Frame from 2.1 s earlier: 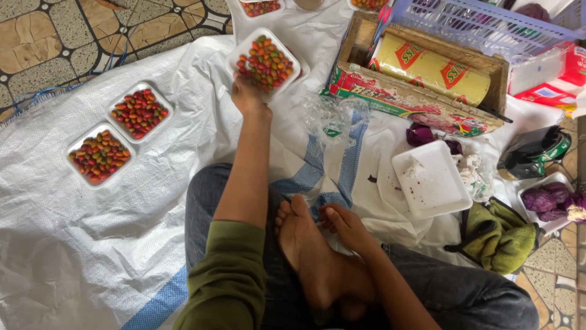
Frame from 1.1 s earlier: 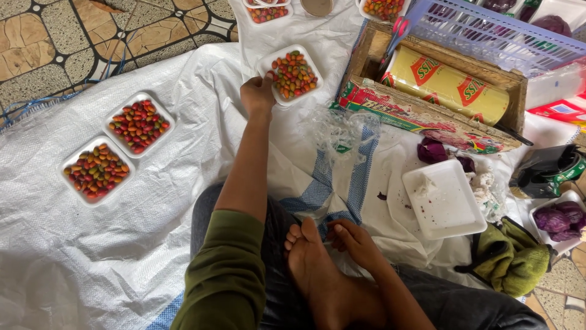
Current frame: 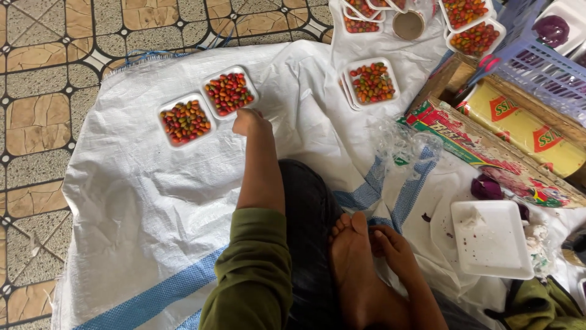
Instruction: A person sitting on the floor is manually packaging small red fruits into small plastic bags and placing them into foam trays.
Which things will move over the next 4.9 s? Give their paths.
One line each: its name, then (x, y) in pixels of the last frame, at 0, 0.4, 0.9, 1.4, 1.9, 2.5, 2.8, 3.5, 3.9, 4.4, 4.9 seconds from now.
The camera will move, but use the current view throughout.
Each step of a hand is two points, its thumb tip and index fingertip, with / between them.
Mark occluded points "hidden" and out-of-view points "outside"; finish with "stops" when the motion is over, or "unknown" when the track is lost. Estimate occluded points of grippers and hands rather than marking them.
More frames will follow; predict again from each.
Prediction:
foam tray of mostly red fruits: (229, 92) (228, 88) (265, 66) (404, 120) (440, 196) (425, 208) (449, 213) stops
crumpled plastic wrap with green label: (403, 149) (403, 149) (403, 149) (403, 149) (403, 149) (403, 149) (403, 149) (403, 149) (403, 149) (438, 126) (443, 147)
left hand: (243, 111)/(244, 110) (237, 104)/(237, 107) (262, 89)/(253, 93) (382, 139)/(376, 135) (418, 204)/(412, 192) (383, 220)/(378, 221) (392, 206)/(383, 210) (397, 206)/(387, 200) (424, 182)/(414, 182) (444, 128)/(445, 126) (456, 147)/(452, 146)
right hand: (378, 234)/(368, 232) (378, 234)/(369, 230) (373, 227)/(368, 224) (416, 225)/(408, 218) (465, 225)/(465, 215) (451, 227)/(455, 220) (528, 273)/(500, 251) outside (430, 280)/(412, 258) (417, 255)/(414, 239) (427, 168)/(458, 160)

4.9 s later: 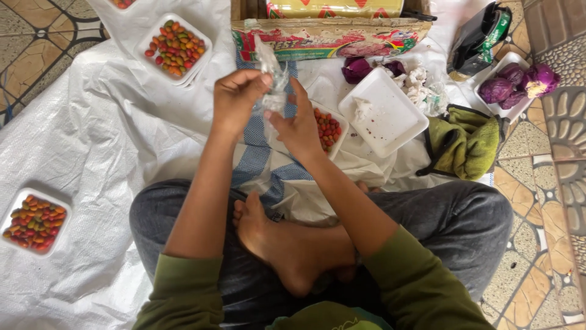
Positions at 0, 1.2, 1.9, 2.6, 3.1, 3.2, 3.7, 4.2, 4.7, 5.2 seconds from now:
crumpled plastic wrap with green label: (272, 78) (253, 84) (245, 86) stops
piece of clear plastic film: (275, 105) (278, 99) (348, 69) (338, 140) (329, 146) (331, 148) (334, 130) (310, 150) (339, 161) (349, 156)
left hand: (271, 76)/(269, 76) (256, 108)/(249, 92) (257, 113)/(239, 89) (323, 140)/(323, 132) (326, 140)/(326, 138) (330, 143)/(329, 141) (287, 124)/(294, 125) (294, 122)/(303, 132) (316, 133)/(319, 145) (322, 140)/(323, 136)
right hand: (269, 111)/(294, 79) (287, 103)/(284, 99) (348, 69)/(344, 66) (389, 126)/(365, 136) (352, 147)/(350, 152) (348, 147)/(345, 150) (381, 134)/(384, 137) (357, 148)/(356, 152) (366, 149)/(366, 152) (385, 139)/(385, 140)

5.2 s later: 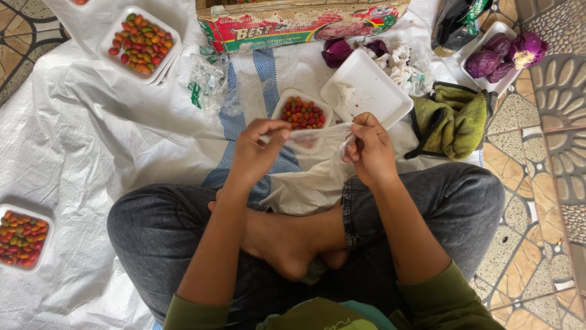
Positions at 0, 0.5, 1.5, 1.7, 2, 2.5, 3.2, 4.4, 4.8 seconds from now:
piece of clear plastic film: (319, 147) (321, 139) (307, 140) (313, 137) (322, 148) (315, 143) (316, 147) (245, 142) (293, 158)
left hand: (289, 132)/(290, 128) (323, 149)/(322, 148) (277, 127)/(280, 136) (277, 124)/(286, 132) (321, 159)/(308, 113) (270, 122)/(278, 128) (259, 121)/(263, 131) (214, 111)/(224, 117) (261, 123)/(269, 133)
right hand: (355, 126)/(355, 127) (347, 133)/(344, 129) (308, 168)/(322, 126) (333, 140)/(333, 142) (340, 131)/(341, 136) (359, 120)/(357, 125) (403, 97)/(401, 98) (326, 130)/(316, 133) (318, 133)/(301, 142)

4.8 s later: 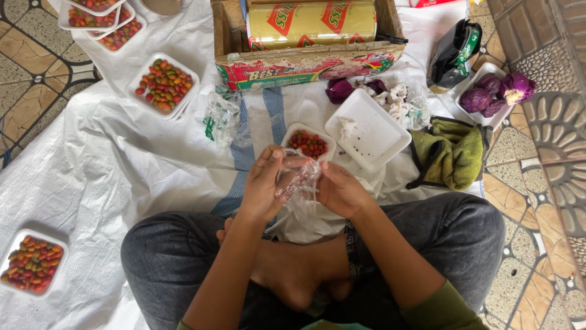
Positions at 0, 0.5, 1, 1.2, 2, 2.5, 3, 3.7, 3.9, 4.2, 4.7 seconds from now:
piece of clear plastic film: (301, 182) (319, 169) (313, 168) (318, 179) (318, 179) (304, 165) (312, 171) (303, 162) (305, 166) (303, 170) (305, 163)
left hand: (273, 150)/(280, 158) (297, 168)/(299, 168) (272, 147)/(280, 146) (285, 148)/(304, 165) (302, 172)/(304, 178) (266, 142)/(274, 150) (286, 157)/(286, 164) (274, 145)/(283, 153) (284, 153)/(291, 165) (294, 158)/(294, 169) (279, 141)/(304, 145)
right hand: (325, 159)/(309, 167) (354, 145)/(342, 151) (354, 144)/(339, 159) (342, 154)/(326, 168) (345, 159)/(332, 171) (351, 151)/(335, 156) (350, 152)/(343, 157) (333, 149)/(328, 157) (334, 152)/(328, 160) (347, 134)/(340, 138) (353, 128)/(360, 121)

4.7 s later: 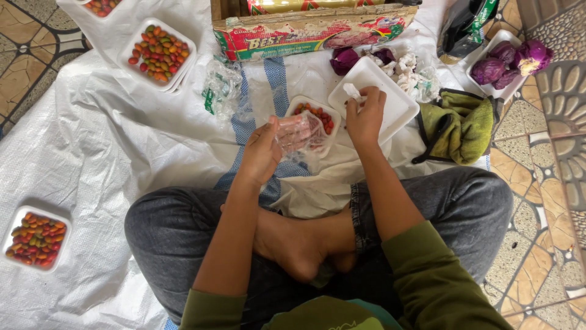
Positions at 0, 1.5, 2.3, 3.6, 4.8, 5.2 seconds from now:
piece of clear plastic film: (302, 138) (284, 156) (245, 141) (307, 146) (304, 138) (315, 146)
crumpled white tissue: (353, 93) (288, 135) (273, 182) (333, 169) (350, 162) (343, 165)
left hand: (275, 113)/(300, 118) (248, 121)/(279, 129) (205, 110)/(221, 119) (300, 143)/(298, 156) (248, 119)/(245, 122) (271, 122)/(288, 135)
right hand: (353, 101)/(360, 93) (289, 137)/(276, 97) (277, 184)/(265, 164) (329, 134)/(326, 130) (350, 132)/(347, 131) (344, 135)/(343, 133)

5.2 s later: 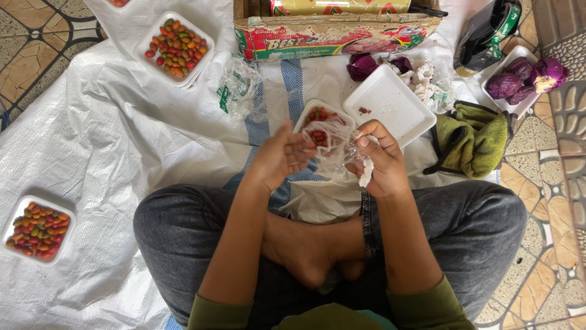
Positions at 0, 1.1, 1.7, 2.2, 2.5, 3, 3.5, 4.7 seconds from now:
piece of clear plastic film: (331, 147) (330, 137) (321, 155) (304, 134) (324, 123) (311, 139) (289, 137) (292, 131)
crumpled white tissue: (366, 168) (364, 158) (359, 176) (342, 109) (270, 119) (309, 109) (299, 154) hidden
left hand: (286, 120)/(302, 134) (252, 106)/(266, 127) (303, 121)/(306, 142) (272, 108)/(288, 128) (281, 118)/(299, 128) (296, 118)/(316, 120) (269, 109)/(282, 134) (280, 117)/(291, 105)
right hand: (362, 137)/(360, 135) (361, 133)/(360, 133) (348, 148)/(347, 150) (339, 115)/(341, 90) (275, 123)/(260, 110) (311, 92)/(307, 106) (310, 126)/(305, 129) (297, 117)/(288, 96)

